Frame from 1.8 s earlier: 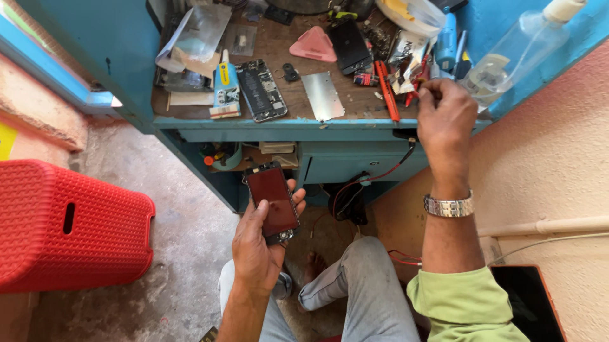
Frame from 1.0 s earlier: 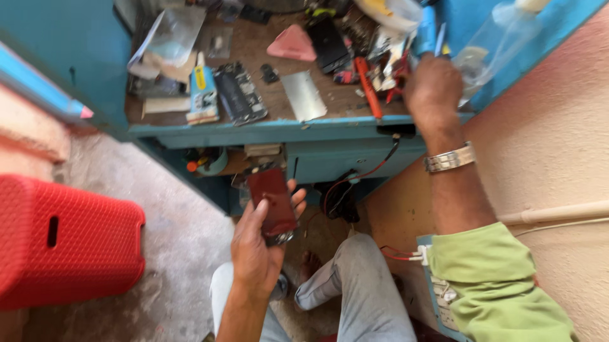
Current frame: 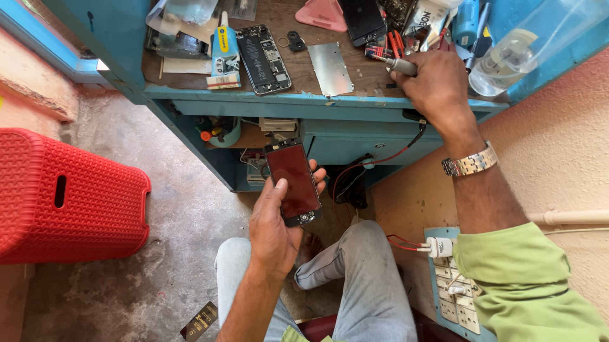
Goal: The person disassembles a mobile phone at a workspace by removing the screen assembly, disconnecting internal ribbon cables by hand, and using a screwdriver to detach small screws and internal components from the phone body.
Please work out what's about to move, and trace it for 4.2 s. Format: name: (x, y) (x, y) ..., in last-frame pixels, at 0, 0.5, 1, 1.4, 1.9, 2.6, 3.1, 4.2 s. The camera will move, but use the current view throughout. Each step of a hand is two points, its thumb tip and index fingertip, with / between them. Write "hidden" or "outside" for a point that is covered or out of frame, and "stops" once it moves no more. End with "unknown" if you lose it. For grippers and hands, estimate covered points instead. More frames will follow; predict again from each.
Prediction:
phone screen assembly: (293, 181) (298, 180) (309, 187) (309, 195) (308, 197) stops
silver precision screwdriver: (402, 66) (395, 61) (350, 246) (340, 266) (339, 270) (387, 239) (341, 275) (367, 252)
left hand: (280, 180)/(297, 159) (288, 182)/(298, 161) (299, 196)/(307, 169) (301, 209)/(306, 175) (302, 214)/(303, 174) (320, 233)/(295, 174) (309, 234)/(295, 175) (311, 243)/(290, 176)
right hand: (392, 73)/(400, 71) (398, 71)/(408, 60) (337, 215)/(341, 211) (332, 235)/(332, 226) (331, 239)/(331, 228) (368, 204)/(374, 199) (332, 241)/(331, 232) (342, 235)/(343, 223)

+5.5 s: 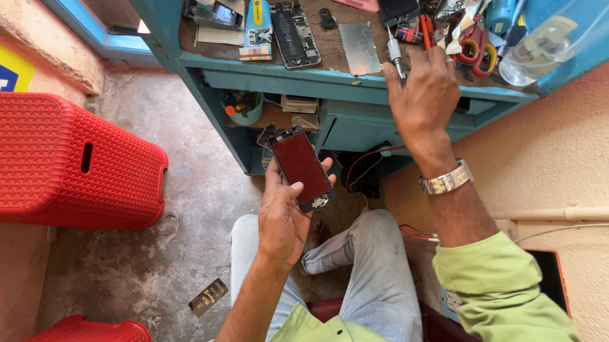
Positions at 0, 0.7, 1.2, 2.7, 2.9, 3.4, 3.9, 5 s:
phone screen assembly: (301, 168) (312, 186) (323, 235) (355, 290) (355, 290) (354, 289) (356, 290) (352, 286)
left hand: (297, 188)/(291, 145) (311, 203)/(297, 168) (263, 251)/(287, 223) (345, 258)/(352, 259) (346, 257)/(353, 258) (346, 256)/(351, 256) (347, 260)/(353, 258) (344, 258)/(348, 257)
right hand: (384, 68)/(408, 52) (329, 224)/(327, 206) (356, 234)/(351, 224) (366, 266)/(368, 258) (367, 265)/(370, 259) (365, 264)/(367, 256) (362, 264)/(369, 258) (356, 258)/(357, 242)

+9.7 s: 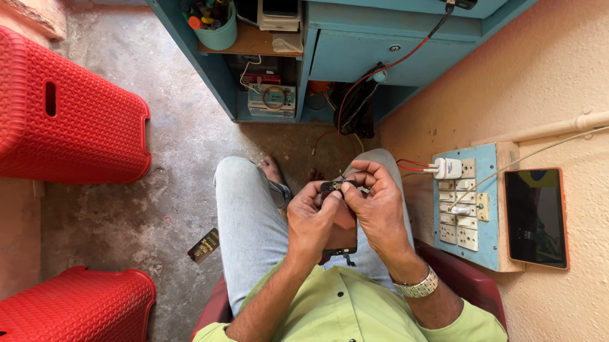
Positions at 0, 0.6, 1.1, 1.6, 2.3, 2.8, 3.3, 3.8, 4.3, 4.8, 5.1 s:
right hand: (345, 185)/(353, 164) (345, 188)/(353, 166) (344, 189)/(352, 167) (348, 190)/(344, 185) (350, 187)/(346, 186) (346, 187)/(344, 187) (347, 187)/(346, 187) (349, 186)/(347, 188) (348, 187)/(347, 189) (347, 189)/(343, 187) (347, 190)/(349, 179)

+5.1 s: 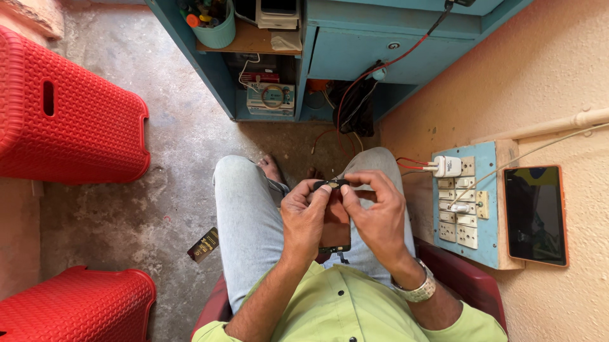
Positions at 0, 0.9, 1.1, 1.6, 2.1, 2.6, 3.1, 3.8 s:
phone screen assembly: (334, 216) (335, 216) (334, 215) (335, 216) (336, 215) (335, 216) (334, 213) (320, 212)
left hand: (324, 186)/(330, 189) (326, 187)/(332, 189) (325, 187)/(331, 189) (326, 187)/(332, 189) (329, 188)/(334, 190) (326, 186)/(332, 189) (326, 183)/(332, 186) (306, 181)/(313, 184)
right hand: (345, 188)/(348, 177) (341, 192)/(346, 183) (339, 192)/(344, 182) (344, 187)/(348, 176) (345, 186)/(344, 178) (344, 188)/(343, 176) (341, 189)/(343, 178) outside

